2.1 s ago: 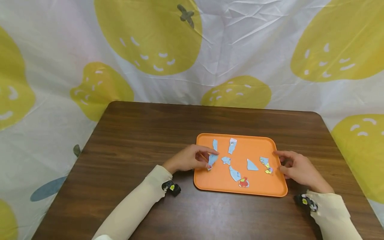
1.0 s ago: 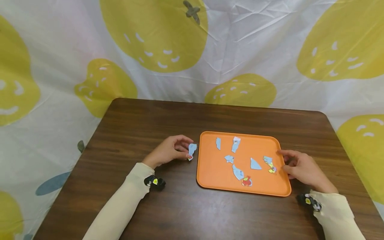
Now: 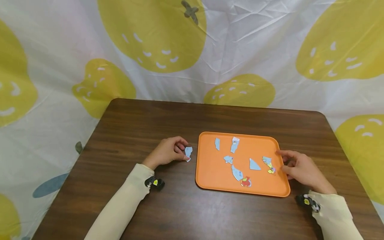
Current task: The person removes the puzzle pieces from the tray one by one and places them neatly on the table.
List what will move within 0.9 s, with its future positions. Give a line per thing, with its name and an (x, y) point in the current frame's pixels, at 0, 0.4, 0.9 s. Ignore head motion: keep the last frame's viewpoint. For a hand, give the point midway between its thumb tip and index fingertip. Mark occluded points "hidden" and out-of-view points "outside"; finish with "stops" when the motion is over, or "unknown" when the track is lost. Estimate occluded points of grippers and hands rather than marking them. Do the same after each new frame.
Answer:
left hand: (191, 150) (192, 148) (202, 142)

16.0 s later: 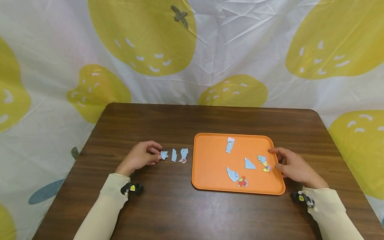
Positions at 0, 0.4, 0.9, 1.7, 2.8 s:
left hand: (166, 152) (165, 149) (171, 145) (196, 139) (228, 138)

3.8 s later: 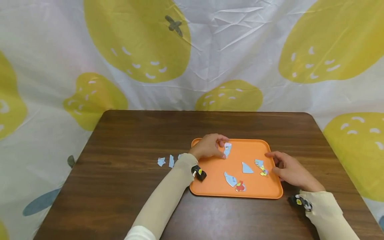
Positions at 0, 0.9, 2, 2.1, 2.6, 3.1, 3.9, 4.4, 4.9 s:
long blue puzzle piece with a white-pink end: (227, 150) (226, 154) (223, 148) (222, 148) (219, 147) (212, 149) (183, 151) (157, 153) (150, 157)
left hand: (228, 147) (227, 152) (224, 145) (223, 145) (219, 144) (212, 145) (185, 147) (161, 150) (155, 152)

